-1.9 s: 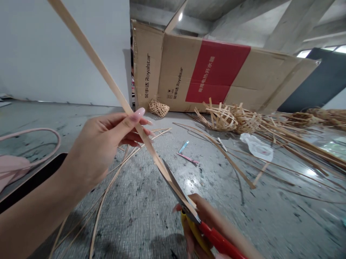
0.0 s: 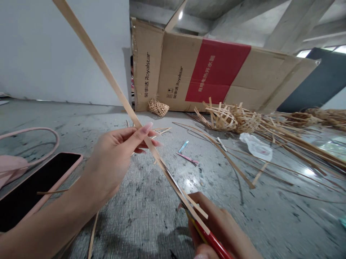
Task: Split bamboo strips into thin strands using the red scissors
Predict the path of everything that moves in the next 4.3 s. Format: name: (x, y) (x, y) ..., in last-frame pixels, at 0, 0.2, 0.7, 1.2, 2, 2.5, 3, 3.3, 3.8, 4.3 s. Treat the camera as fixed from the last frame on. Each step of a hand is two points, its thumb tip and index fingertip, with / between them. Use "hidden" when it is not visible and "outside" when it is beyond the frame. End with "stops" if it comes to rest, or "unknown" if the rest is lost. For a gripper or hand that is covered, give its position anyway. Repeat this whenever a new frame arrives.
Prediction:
red and yellow handled scissors: (202, 229) (201, 229) (200, 230) (197, 229) (201, 233) (200, 231) (197, 231) (195, 230) (195, 228) (199, 237)
long flat bamboo strip: (139, 127) (140, 128) (139, 128) (123, 118) (143, 129) (144, 132) (144, 133) (143, 135) (135, 129) (143, 138)
left hand: (155, 125)/(156, 130) (154, 126)/(157, 132) (154, 125)/(156, 133) (129, 106)/(137, 114) (155, 124)/(160, 133) (154, 122)/(161, 132) (154, 123)/(159, 133) (154, 125)/(158, 133) (135, 105)/(142, 118) (146, 117)/(155, 127)
right hand: (194, 258)/(182, 219) outside/(183, 220) (179, 248)/(186, 221) (204, 256)/(176, 217) (192, 254)/(172, 199) (177, 255)/(172, 201) outside/(172, 196) outside/(175, 196) outside/(174, 195) (189, 241)/(181, 191)

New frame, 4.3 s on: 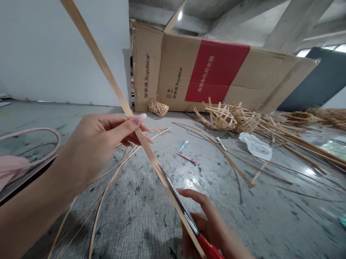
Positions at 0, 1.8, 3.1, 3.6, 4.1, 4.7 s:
red and yellow handled scissors: (198, 235) (192, 226) (200, 231) (198, 228) (198, 230) (198, 232)
long flat bamboo strip: (142, 138) (143, 140) (155, 146) (154, 145) (154, 146) (145, 142)
left hand: (145, 117)/(153, 127) (147, 121)/(152, 129) (165, 136)/(167, 153) (164, 135)/(166, 150) (161, 132)/(163, 147) (147, 119)/(153, 127)
right hand: (188, 238)/(180, 190) (190, 246)/(178, 184) (180, 239)/(174, 186) (190, 222)/(183, 178) unknown

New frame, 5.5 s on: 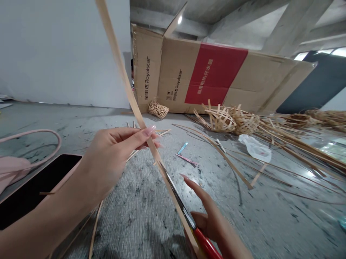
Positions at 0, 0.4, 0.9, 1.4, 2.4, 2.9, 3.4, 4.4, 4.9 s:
long flat bamboo strip: (152, 147) (152, 147) (141, 145) (147, 147) (146, 150) (153, 156) stops
left hand: (153, 128)/(158, 137) (154, 128)/(158, 136) (135, 109)/(138, 117) (147, 120)/(152, 130) (146, 121)/(148, 125) (156, 134)/(156, 143) (162, 133)/(161, 146) (157, 132)/(159, 142) (148, 124)/(148, 124)
right hand: (171, 247)/(181, 178) (179, 245)/(181, 175) outside/(175, 181) (193, 221)/(181, 180) (202, 258)/(182, 177) (186, 227)/(177, 182) (191, 230)/(179, 183) (184, 244)/(178, 176) unknown

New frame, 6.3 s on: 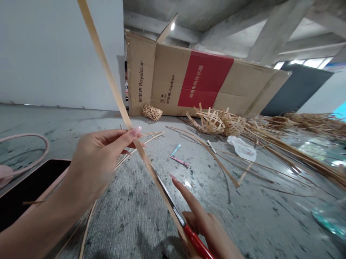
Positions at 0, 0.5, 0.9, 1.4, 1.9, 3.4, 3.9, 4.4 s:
red and yellow handled scissors: (187, 229) (184, 225) (188, 229) (188, 233) (189, 233) hidden (202, 223) hidden
long flat bamboo strip: (145, 159) (145, 162) (150, 166) (155, 171) (158, 171) (149, 162) (143, 177) (130, 181)
left hand: (142, 130)/(142, 132) (143, 132)/(143, 140) (147, 135)/(147, 142) (156, 144)/(156, 154) (159, 146)/(159, 157) (141, 130)/(137, 139) (133, 158)/(126, 161) (122, 169)/(114, 183)
right hand: (166, 256)/(174, 177) (175, 232)/(171, 178) (172, 221)/(170, 180) (168, 239)/(174, 180) (177, 221)/(172, 181) unknown

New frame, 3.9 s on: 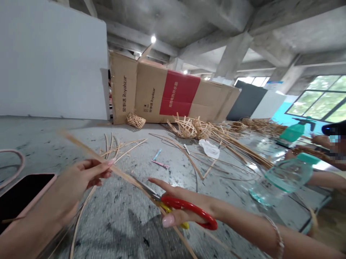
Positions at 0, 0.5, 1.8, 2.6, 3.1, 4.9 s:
red and yellow handled scissors: (170, 205) hidden (173, 227) (169, 226) (171, 229) (168, 221)
long flat bamboo strip: (127, 178) (116, 182) (116, 200) (118, 198) (120, 203) (120, 196)
left hand: (118, 163)/(112, 167) (109, 173)/(102, 186) (109, 179)/(98, 196) (109, 182)/(100, 196) (114, 188)/(99, 206) (88, 166)/(74, 187)

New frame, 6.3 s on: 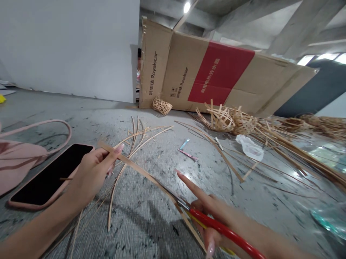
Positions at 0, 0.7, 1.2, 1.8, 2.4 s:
red and yellow handled scissors: (204, 220) (202, 220) (205, 217) (198, 218) (198, 216)
left hand: (121, 147)/(110, 167) (123, 148)/(111, 166) (127, 150)/(114, 169) (126, 151)/(115, 170) (129, 152)/(116, 171)
right hand: (189, 233)/(179, 176) (189, 229)/(180, 176) (206, 242)/(176, 173) (179, 229)/(171, 172) (182, 243)/(171, 172)

